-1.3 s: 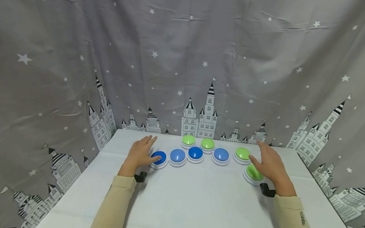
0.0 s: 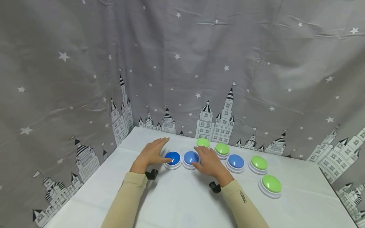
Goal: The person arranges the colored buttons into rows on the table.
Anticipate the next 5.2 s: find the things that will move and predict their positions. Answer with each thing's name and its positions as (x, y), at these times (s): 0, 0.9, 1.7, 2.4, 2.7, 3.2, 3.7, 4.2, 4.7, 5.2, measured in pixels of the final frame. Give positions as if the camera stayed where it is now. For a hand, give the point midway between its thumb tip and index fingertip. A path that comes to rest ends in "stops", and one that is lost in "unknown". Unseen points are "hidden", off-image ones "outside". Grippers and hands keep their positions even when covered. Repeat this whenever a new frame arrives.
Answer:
dark blue button: (172, 159) (172, 159) (173, 165) (175, 180) (176, 187) (176, 196) (176, 201) stops
left hand: (164, 149) (165, 158) (167, 165) (169, 178) (170, 185) (170, 195) (171, 199) (170, 197) (176, 167) (180, 158)
right hand: (187, 155) (170, 159) (170, 164) (172, 178) (173, 185) (172, 195) (173, 200) (172, 198) (179, 170) (186, 158)

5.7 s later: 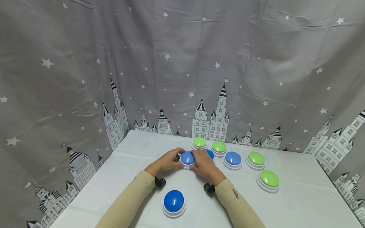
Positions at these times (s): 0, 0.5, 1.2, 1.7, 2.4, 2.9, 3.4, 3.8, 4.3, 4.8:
light blue button: (188, 159) (185, 163) (179, 174) (177, 177) (177, 179) stops
left hand: (179, 158) (176, 161) (171, 172) (169, 177) (169, 178) (170, 175) (182, 158) (193, 154) (198, 156) (197, 157)
right hand: (183, 158) (180, 162) (175, 173) (173, 177) (173, 178) (177, 174) (195, 158) (204, 156) stops

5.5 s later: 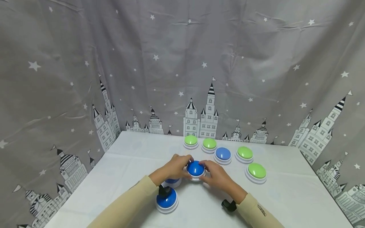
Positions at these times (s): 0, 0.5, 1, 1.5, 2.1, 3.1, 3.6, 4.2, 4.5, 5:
dark blue button: (196, 170) (195, 181) (193, 192) (191, 197) (191, 200) stops
left hand: (187, 169) (186, 180) (184, 192) (182, 197) (181, 200) (181, 180) (181, 168) (178, 157) (177, 152) (178, 145)
right hand: (192, 170) (191, 182) (189, 193) (188, 198) (186, 201) (189, 180) (189, 170) (190, 160) (189, 155) (188, 148)

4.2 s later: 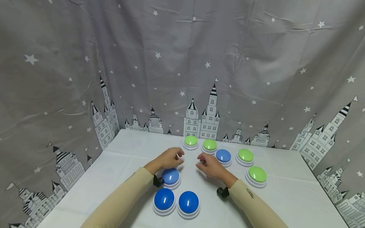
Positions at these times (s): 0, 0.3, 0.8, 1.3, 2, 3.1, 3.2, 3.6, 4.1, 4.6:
green button: (191, 141) (191, 141) (191, 141) (190, 142) (190, 142) (190, 151) (190, 153) (190, 161) (191, 170) (193, 176)
left hand: (177, 158) (176, 152) (178, 146) (180, 142) (183, 142) (182, 152) (182, 154) (181, 162) (182, 170) (184, 177)
right hand: (190, 161) (189, 156) (188, 149) (187, 145) (186, 142) (186, 152) (186, 155) (185, 163) (186, 172) (188, 178)

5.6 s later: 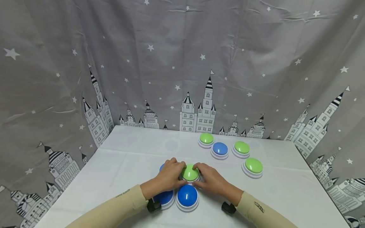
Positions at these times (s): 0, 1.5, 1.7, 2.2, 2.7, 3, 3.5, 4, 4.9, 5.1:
light blue button: (220, 149) (220, 149) (220, 149) (220, 150) (220, 150) (221, 150) (219, 152) (217, 157) (212, 170) (212, 173)
left hand: (180, 176) (204, 149) (205, 148) (209, 150) (210, 149) (210, 150) (209, 152) (206, 157) (201, 170) (201, 173)
right hand: (185, 176) (217, 151) (219, 151) (218, 150) (217, 151) (217, 151) (215, 154) (212, 159) (208, 171) (209, 175)

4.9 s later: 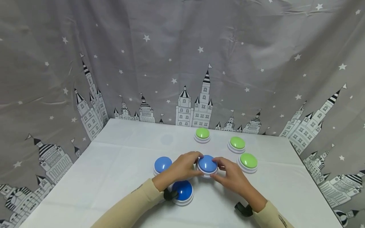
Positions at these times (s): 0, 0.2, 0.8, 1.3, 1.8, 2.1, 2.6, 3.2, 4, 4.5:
light blue button: (208, 165) (207, 168) (207, 179) (207, 187) (207, 191) stops
left hand: (197, 166) (197, 169) (197, 179) (196, 189) (195, 192) (195, 193) (196, 193) (196, 170) (191, 142) (188, 135)
right hand: (204, 167) (204, 171) (204, 182) (202, 187) (202, 191) (202, 193) (203, 194) (205, 171) (203, 145) (202, 137)

